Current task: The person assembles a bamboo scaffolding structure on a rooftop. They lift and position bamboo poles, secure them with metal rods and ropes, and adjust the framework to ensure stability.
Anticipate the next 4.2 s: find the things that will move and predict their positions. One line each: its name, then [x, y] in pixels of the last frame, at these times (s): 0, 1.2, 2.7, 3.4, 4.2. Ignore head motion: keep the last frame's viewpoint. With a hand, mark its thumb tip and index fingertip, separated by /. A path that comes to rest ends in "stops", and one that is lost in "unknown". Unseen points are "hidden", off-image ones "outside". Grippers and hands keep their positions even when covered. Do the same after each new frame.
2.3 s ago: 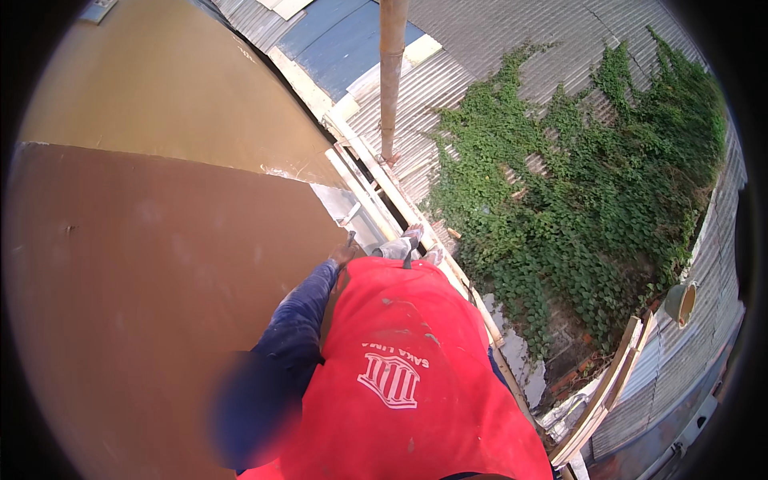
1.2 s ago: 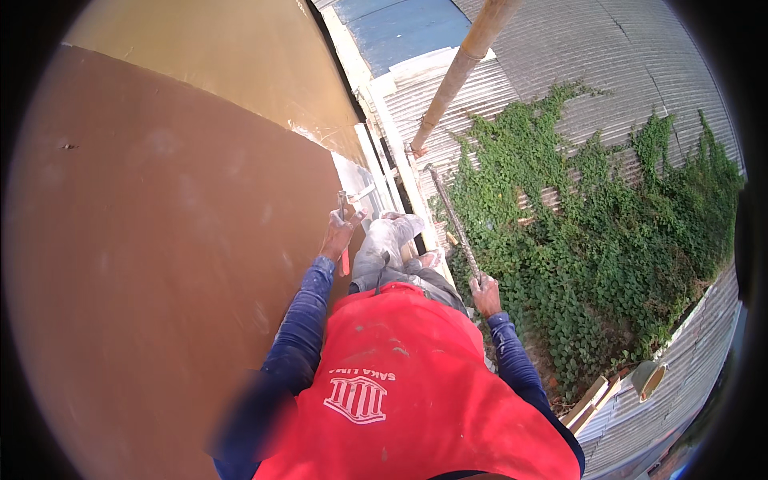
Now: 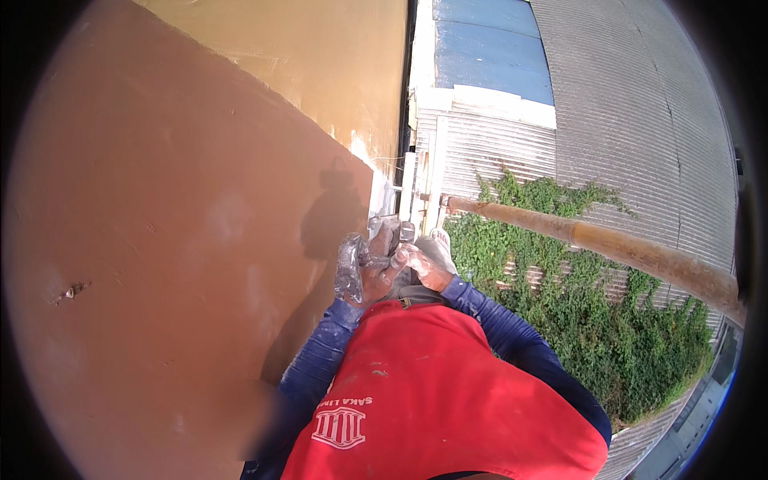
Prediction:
ribbed steel rebar rod: [406, 235] [346, 191] [388, 200] [408, 186] [361, 154]
red-handled hammer: [362, 264] hidden [379, 202] [372, 226] [388, 320]
left hand: [400, 255]/[387, 225] [393, 205]/[381, 192] [400, 200]/[369, 177] [400, 217]/[373, 206] [392, 310]/[393, 321]
right hand: [404, 263]/[390, 252] [345, 217]/[347, 194] [392, 192]/[400, 190] [433, 174]/[429, 176] [367, 144]/[367, 147]

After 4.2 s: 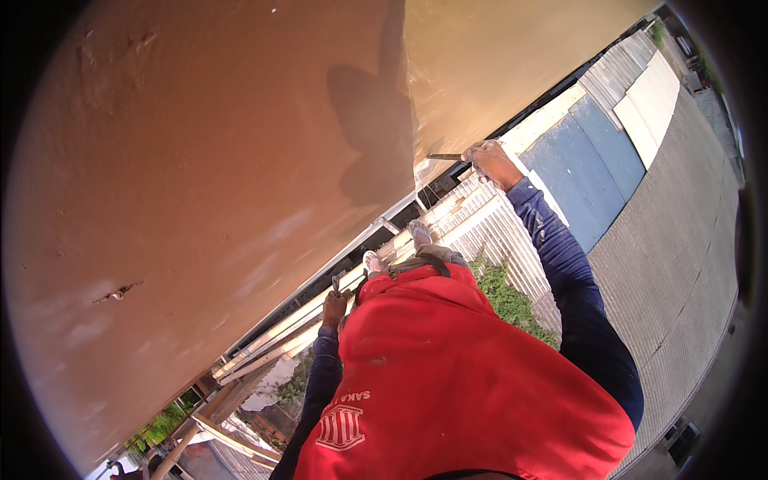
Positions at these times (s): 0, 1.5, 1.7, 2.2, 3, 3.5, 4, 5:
ribbed steel rebar rod: [455, 157] [451, 178] [450, 179] [433, 192] [441, 195] [438, 191] stops
red-handled hammer: [336, 294] [364, 248] [403, 221] [413, 229] [425, 232] [420, 222] [424, 230] [422, 219]
left hand: [348, 290]/[339, 298] [373, 250]/[361, 259] [424, 211]/[412, 218] [432, 211]/[425, 219] [443, 210]/[437, 215] [436, 208]/[430, 213] stops
right hand: [467, 156]/[463, 158] [452, 209]/[454, 210] [449, 223]/[450, 221] [430, 246]/[433, 238] [435, 251]/[451, 235] [425, 245]/[444, 227] [434, 248]/[451, 226] [433, 246]/[450, 225]

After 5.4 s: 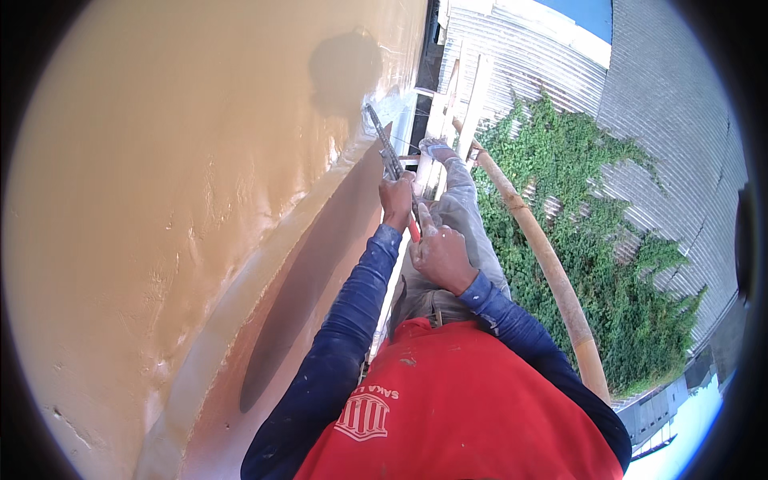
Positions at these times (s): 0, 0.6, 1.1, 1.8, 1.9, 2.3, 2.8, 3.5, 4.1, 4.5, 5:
ribbed steel rebar rod: [396, 166] [397, 169] [398, 168] [409, 167] [417, 176] [426, 167] [425, 175] [416, 170] [411, 170] [403, 161] [403, 140]
red-handled hammer: [404, 204] [404, 211] [408, 214] [418, 212] [429, 229] [440, 213] [438, 222] [427, 213] [424, 216] [411, 202] [410, 180]
left hand: [411, 183]/[411, 191] [414, 187]/[410, 194] [415, 178]/[416, 193] [424, 178]/[424, 190] [436, 186]/[436, 198] [443, 173]/[440, 183] [443, 180]/[440, 185] [430, 174]/[427, 182] [423, 173]/[425, 183] [418, 170]/[418, 181] [416, 147]/[416, 157]
right hand: [418, 253]/[428, 211] [420, 260]/[428, 217] [420, 257]/[430, 214] [442, 246]/[444, 208] [458, 262]/[459, 221] [475, 244]/[468, 204] [470, 249]/[465, 208] [455, 240]/[452, 199] [447, 242]/[446, 201] [431, 232]/[435, 194] [425, 198]/[431, 168]

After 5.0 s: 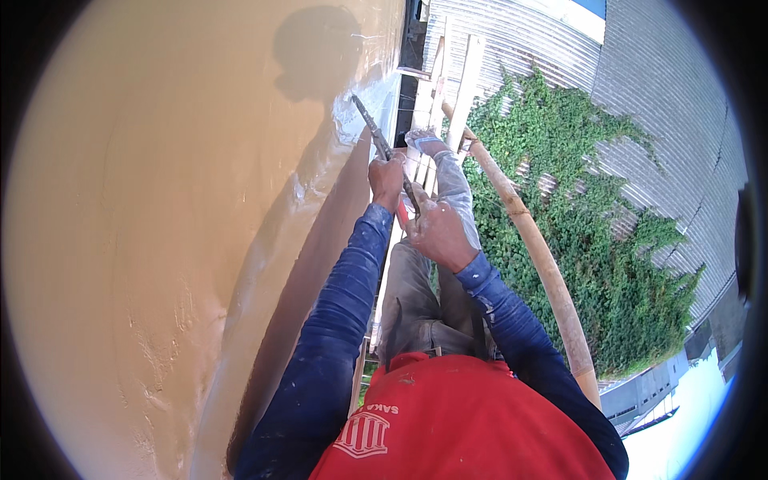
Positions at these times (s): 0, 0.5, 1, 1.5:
ribbed steel rebar rod: [385, 150] [387, 157] [380, 153] [381, 165]
red-handled hammer: [396, 194] [398, 207] [385, 193] [390, 213]
left hand: [401, 155]/[401, 166] [402, 164]/[402, 174] [392, 161]/[391, 169] [391, 177]/[390, 188]
right hand: [413, 223]/[420, 185] [413, 237]/[421, 200] [396, 231]/[407, 195] [406, 255]/[414, 212]

